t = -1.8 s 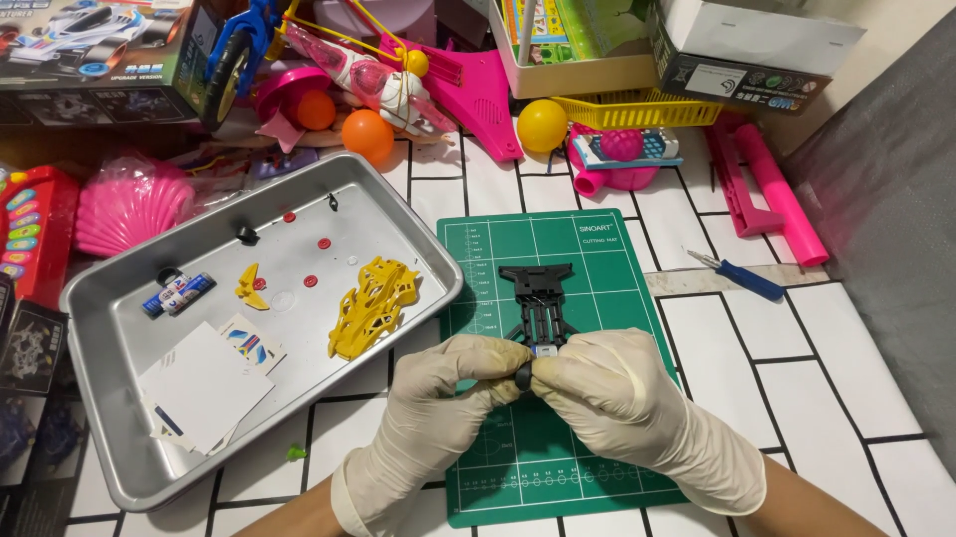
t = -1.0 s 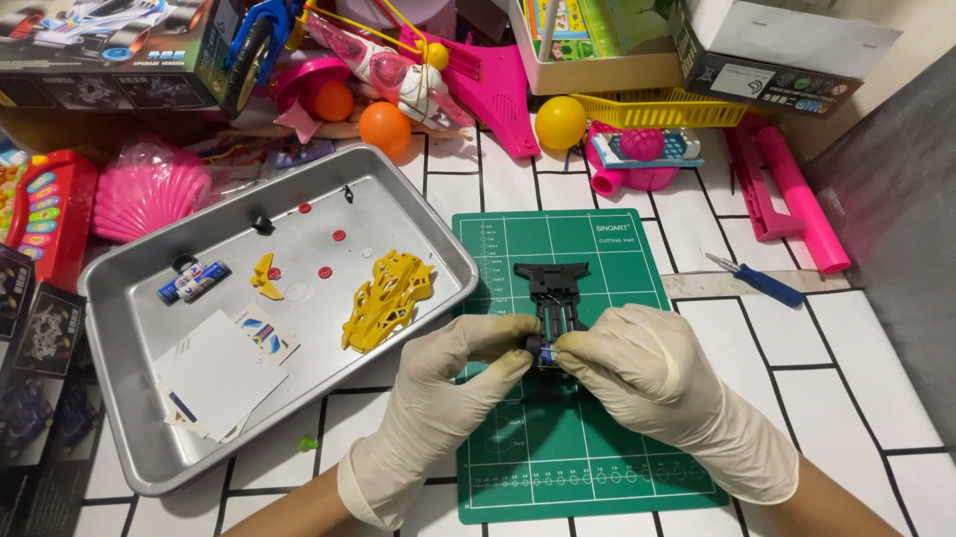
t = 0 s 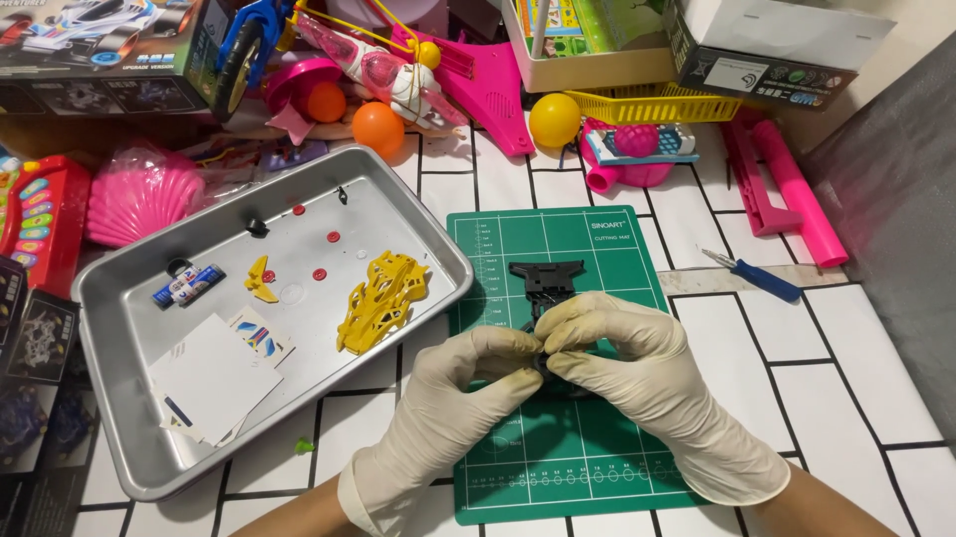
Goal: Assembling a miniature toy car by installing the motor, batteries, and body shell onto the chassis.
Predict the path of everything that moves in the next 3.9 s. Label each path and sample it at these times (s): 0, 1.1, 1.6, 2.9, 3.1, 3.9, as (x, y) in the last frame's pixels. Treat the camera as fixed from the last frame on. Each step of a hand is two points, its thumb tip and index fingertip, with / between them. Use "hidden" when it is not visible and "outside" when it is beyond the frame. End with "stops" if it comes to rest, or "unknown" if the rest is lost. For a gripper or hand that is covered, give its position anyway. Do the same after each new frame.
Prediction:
black toy car chassis: (550, 301) (550, 301) (550, 301) (550, 301) (550, 301) (551, 371)
black wheel with metal axle: (539, 359) (606, 293) (603, 293) (589, 311) stops
small black wheel hub: (257, 228) (266, 218) (263, 217) (505, 329) stops
left hand: (539, 379)/(538, 346) (279, 228)/(255, 235) (243, 229)/(254, 212) (513, 341)/(518, 310) (507, 340)/(517, 315) (520, 338)/(524, 313)
right hand: (550, 364)/(553, 353) (611, 287)/(605, 282) (605, 287)/(601, 282) (589, 320)/(577, 303) (591, 322)/(576, 307) (585, 338)/(572, 305)

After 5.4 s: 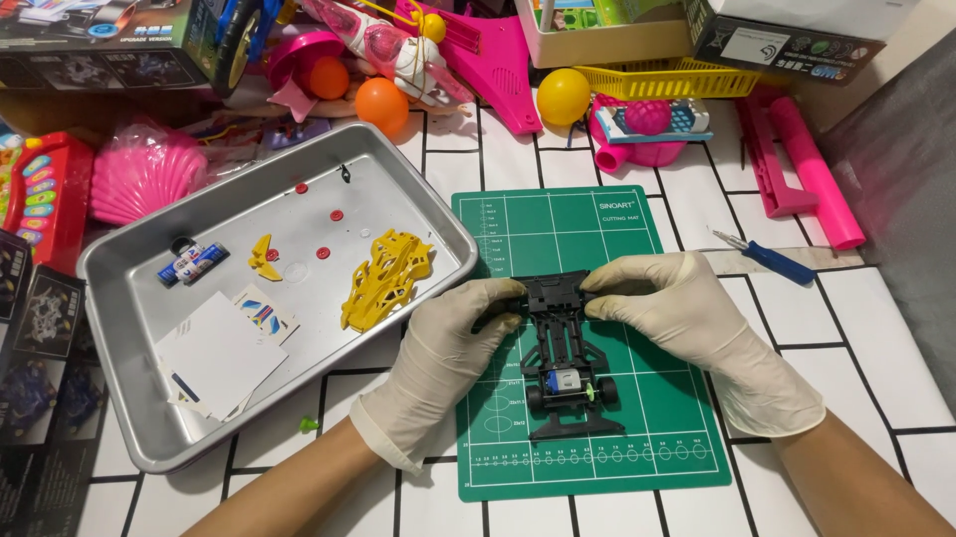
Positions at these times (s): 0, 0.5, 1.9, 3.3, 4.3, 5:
black toy car chassis: (562, 354) (562, 354) (562, 358) (560, 373) (578, 365) (606, 369)
small black wheel hub: (512, 304) (512, 305) (520, 309) hidden (544, 312) (552, 299)
left hand: (518, 315)/(524, 285) (517, 316)/(522, 287) (518, 319)/(525, 290) (521, 330)/(527, 310) (559, 317)/(551, 289) (211, 228)/(168, 234)
right hand: (588, 312)/(579, 288) (587, 312)/(578, 288) (584, 319)/(587, 289) (574, 319)/(582, 304) (552, 330)/(566, 259) (559, 308)/(582, 253)

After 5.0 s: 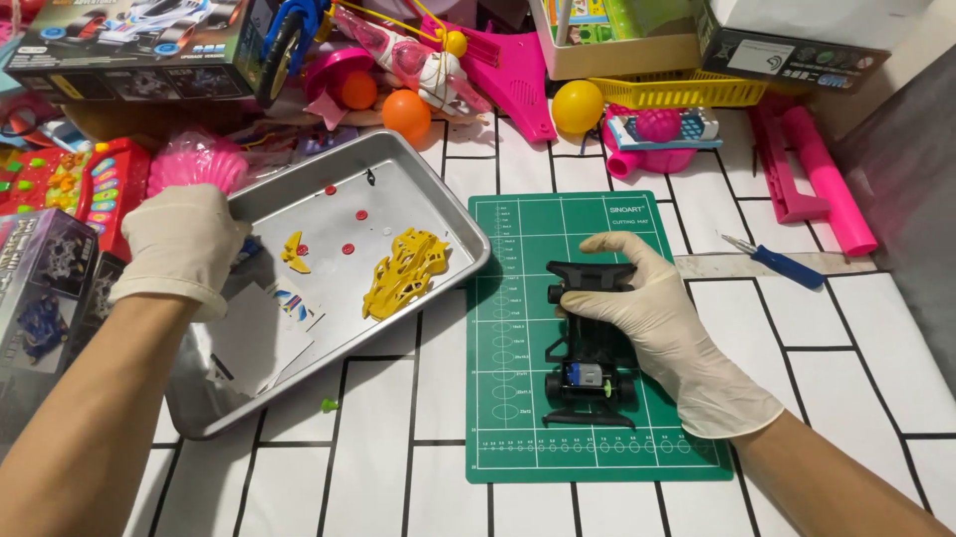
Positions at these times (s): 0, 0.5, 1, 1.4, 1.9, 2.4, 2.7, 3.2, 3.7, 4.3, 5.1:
black toy car chassis: (589, 345) (593, 347) (594, 346) (594, 343) (588, 350) (587, 352) (583, 355) (581, 359) (581, 362) stops
black rubber tire: hidden hidden hidden (546, 292) (542, 296) (541, 299) (538, 303) (536, 305) stops
left hand: (246, 226)/(209, 231) (204, 237)/(205, 240) (412, 235)/(423, 218) (546, 306)/(543, 276) (539, 316)/(542, 289) (544, 317)/(530, 286) (544, 320)/(528, 289) (540, 317)/(526, 292) (549, 319)/(533, 294) (533, 327)/(534, 304) (537, 334)/(532, 303)
right hand: (560, 302)/(584, 251) (561, 298)/(581, 255) (560, 306)/(579, 257) (550, 312)/(579, 254) (555, 311)/(574, 261) (546, 317)/(575, 263) (542, 321)/(570, 270) (541, 322)/(570, 272) (538, 326)/(566, 276) (547, 322)/(568, 286) (546, 324)/(565, 290)

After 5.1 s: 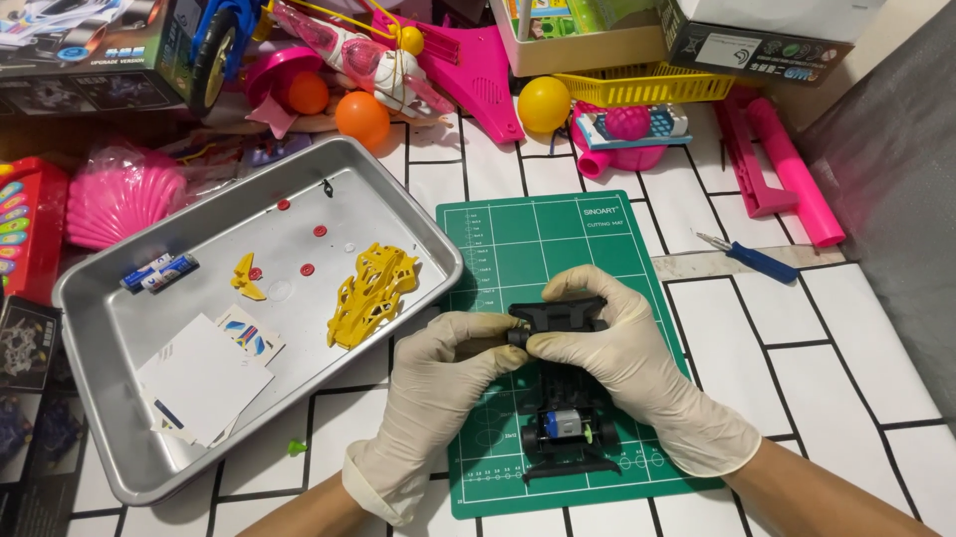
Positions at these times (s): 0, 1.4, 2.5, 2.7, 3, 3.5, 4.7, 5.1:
left hand: (522, 356)/(514, 322) (510, 342)/(506, 310) (514, 359)/(505, 335) (517, 359)/(507, 336) (519, 364)/(505, 341) (525, 368)/(506, 350) (521, 367)/(511, 344) (522, 355)/(501, 317)
right hand: (530, 344)/(548, 305) (529, 337)/(545, 281) (530, 346)/(539, 302) (529, 346)/(536, 304) (528, 350)/(535, 307) (527, 354)/(534, 310) (533, 354)/(538, 279) (548, 318)/(540, 261)

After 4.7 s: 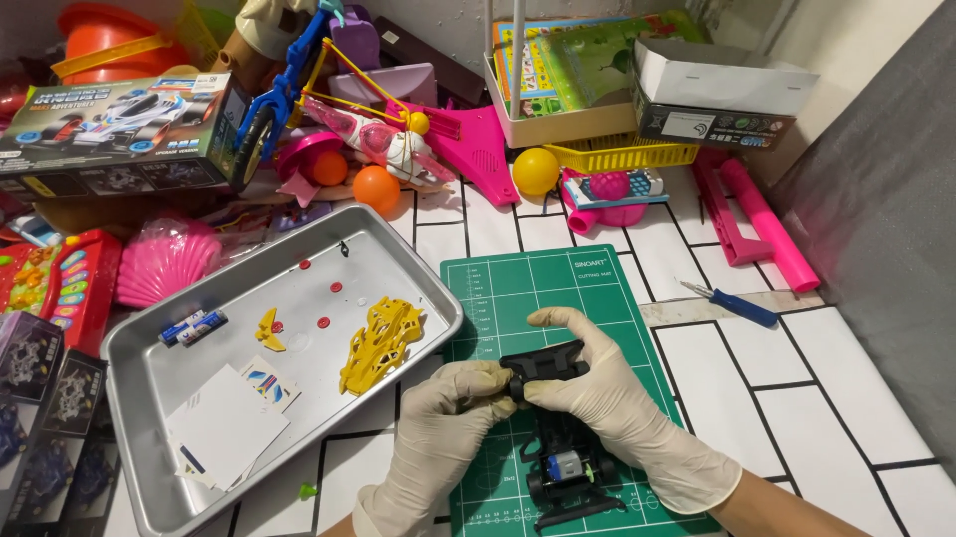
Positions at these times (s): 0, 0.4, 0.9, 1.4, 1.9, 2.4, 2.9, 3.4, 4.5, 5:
black toy car chassis: (560, 433) (550, 424) (536, 418) (533, 423) (536, 433) stops
black rubber tire: (517, 388) (507, 378) (493, 368) (494, 370) (496, 379) stops
left hand: (514, 408)/(502, 386) (512, 396)/(494, 361) (496, 382)/(483, 340) (499, 382)/(485, 341) (514, 404)/(496, 336) (512, 405)/(499, 340) (517, 408)/(499, 342) (513, 407)/(496, 342) (512, 403)/(496, 347) (508, 402)/(501, 355)
right hand: (523, 394)/(526, 325) (535, 361)/(528, 309) (558, 375)/(542, 330) (557, 376)/(542, 337) (546, 394)/(537, 310) (540, 401)/(514, 344) (541, 389)/(518, 346) (540, 394)/(515, 347) (555, 367)/(540, 344) (557, 365)/(542, 345)

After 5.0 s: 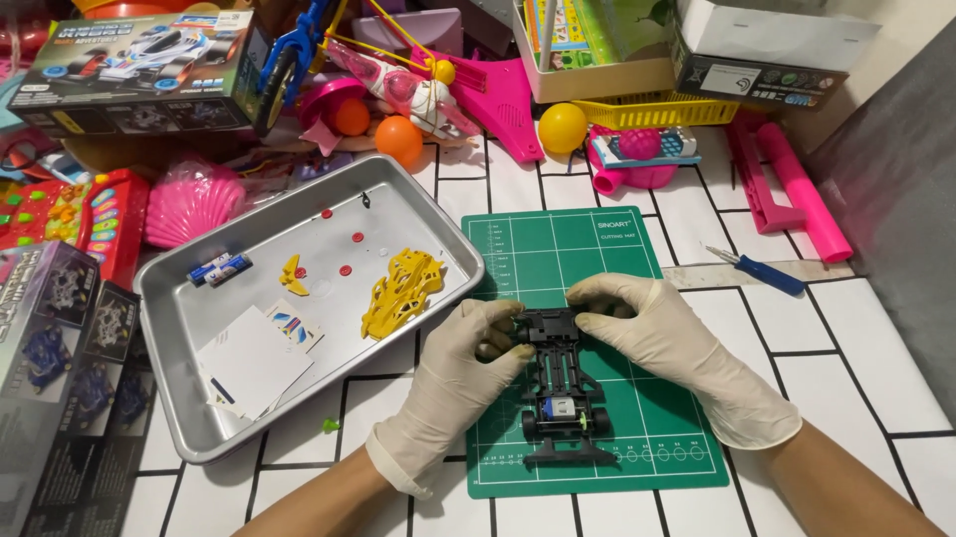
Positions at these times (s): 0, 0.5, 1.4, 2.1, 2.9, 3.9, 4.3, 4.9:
blue and white AA battery: (227, 270) (227, 270) hidden hidden (577, 357) (571, 364) stops
left hand: (529, 353)/(524, 307) (501, 313)/(506, 307) (233, 265)/(234, 256) (550, 320)/(552, 300) (566, 391)/(553, 347) (563, 417)/(566, 377) stops
right hand: (580, 320)/(565, 301) (575, 310)/(568, 289) (589, 302)/(574, 283) (591, 303)/(573, 287) (590, 377)/(572, 343) (573, 388)/(566, 362) (571, 377)/(561, 354) (569, 364)/(562, 351)

